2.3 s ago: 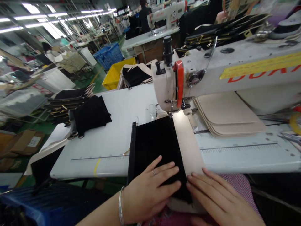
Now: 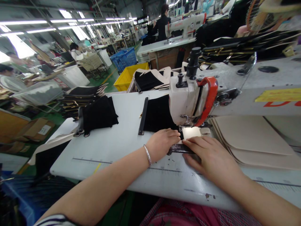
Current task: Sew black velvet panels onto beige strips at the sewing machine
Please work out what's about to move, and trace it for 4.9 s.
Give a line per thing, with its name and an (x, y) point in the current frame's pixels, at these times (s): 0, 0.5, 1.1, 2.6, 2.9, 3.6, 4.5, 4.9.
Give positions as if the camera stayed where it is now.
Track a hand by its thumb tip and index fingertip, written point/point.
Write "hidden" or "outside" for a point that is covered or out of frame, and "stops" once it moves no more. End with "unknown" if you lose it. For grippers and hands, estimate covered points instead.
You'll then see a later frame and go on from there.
black velvet zippered panel: (159, 116) (158, 109) (158, 110) (48, 154) stops
beige rounded strip panel: (191, 132) (190, 130) (187, 129) (47, 143) stops
beige rounded strip panel: (254, 136) (254, 136) (254, 136) (260, 136) (205, 201) (189, 183) (185, 167) (190, 173)
left hand: (175, 142)/(181, 142) (172, 133)/(180, 131) (154, 115)/(152, 107) (110, 140)/(110, 132) (192, 177)/(200, 160) (182, 149)/(185, 141) (111, 122)/(112, 118) (96, 116)/(100, 111)
right hand: (187, 154)/(184, 143) (185, 145)/(182, 133) (186, 144)/(183, 134) (265, 167)/(245, 146) unknown

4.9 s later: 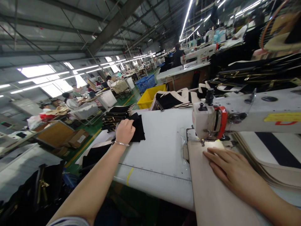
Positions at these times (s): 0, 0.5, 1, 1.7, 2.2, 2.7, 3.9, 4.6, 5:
black velvet zippered panel: (134, 128) (165, 166) (152, 158) (193, 191) (194, 191) (192, 182) (189, 172) (185, 144) (182, 134)
beige rounded strip panel: (219, 188) (223, 201) (223, 199) (240, 209) (239, 206) (229, 180) (228, 180) (219, 157) (216, 149)
left hand: (133, 128)/(135, 124) (170, 140)/(167, 138) (139, 118)/(144, 119) (198, 146)/(197, 145) (202, 154)/(206, 150) (211, 225)/(220, 197) (209, 186)/(217, 174) (207, 186)/(213, 185) (201, 165)/(208, 163)
right hand: (211, 166)/(204, 153) (211, 163)/(205, 152) (211, 163)/(204, 152) (209, 164)/(205, 149) (210, 164)/(206, 151) (226, 209)/(217, 185) outside/(224, 215) (222, 195)/(213, 180) (216, 177)/(210, 163)

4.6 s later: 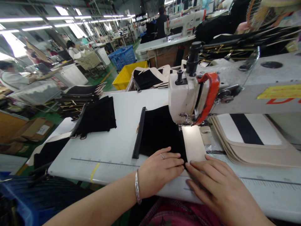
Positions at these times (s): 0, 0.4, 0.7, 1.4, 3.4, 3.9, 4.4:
black velvet zippered panel: (160, 132) (158, 120) (158, 113) (156, 107) (19, 138) (144, 206) (183, 162)
beige rounded strip panel: (194, 144) (191, 136) (191, 131) (191, 128) outside (125, 162) (140, 200)
left hand: (179, 175)/(185, 171) (175, 152)/(182, 149) (174, 141)/(180, 140) (174, 131)/(178, 131) outside (86, 198)/(89, 187) outside/(130, 195)
right hand: (192, 181)/(185, 167) (189, 162)/(184, 150) (186, 154)/(183, 141) (184, 147)/(182, 133) (147, 185)/(137, 155) (167, 191)/(166, 182) (175, 174)/(173, 163)

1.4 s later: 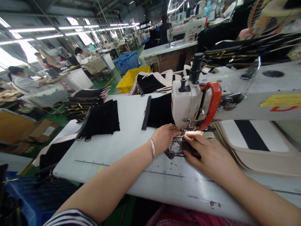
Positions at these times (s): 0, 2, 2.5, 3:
black velvet zippered panel: (159, 111) (33, 140) (146, 212) (186, 167)
beige rounded strip panel: (194, 133) outside (128, 166) (143, 205)
left hand: (177, 135)/(181, 135) (4, 191)/(10, 174) (91, 201)/(94, 189) outside/(133, 200)
right hand: (187, 152)/(185, 137) (151, 190)/(141, 159) (170, 197)/(169, 188) (178, 179)/(176, 168)

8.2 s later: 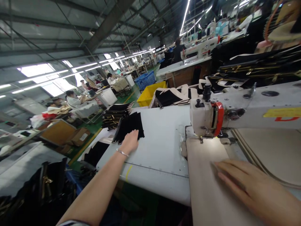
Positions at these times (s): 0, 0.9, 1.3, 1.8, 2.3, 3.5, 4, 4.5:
black velvet zippered panel: (129, 126) (170, 177) (188, 188) (191, 191) (191, 188) (185, 181) (185, 171) (183, 147)
beige rounded strip panel: (218, 194) (221, 196) (233, 209) (238, 212) (236, 209) (230, 194) (226, 181) (220, 161)
left hand: (137, 139)/(140, 130) (174, 145)/(172, 140) (198, 149)/(200, 145) (199, 143)/(198, 144) (202, 156)/(205, 151) outside/(220, 209) (208, 184)/(214, 171) (205, 191)/(215, 189)

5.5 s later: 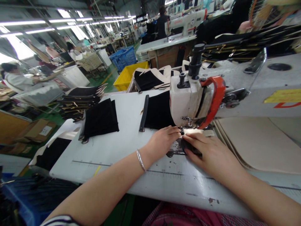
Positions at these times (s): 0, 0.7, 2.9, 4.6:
black velvet zippered panel: (158, 112) (153, 110) (12, 180) (12, 180)
beige rounded strip panel: (193, 132) (192, 133) (16, 156) (16, 156)
beige rounded strip panel: (259, 142) (259, 142) (257, 137) (207, 210)
left hand: (175, 139)/(183, 136) (172, 134)/(184, 133) (96, 140)/(93, 133) (189, 194)/(189, 167)
right hand: (188, 150)/(184, 138) (188, 147)/(183, 134) (236, 152)/(242, 132) outside/(238, 193)

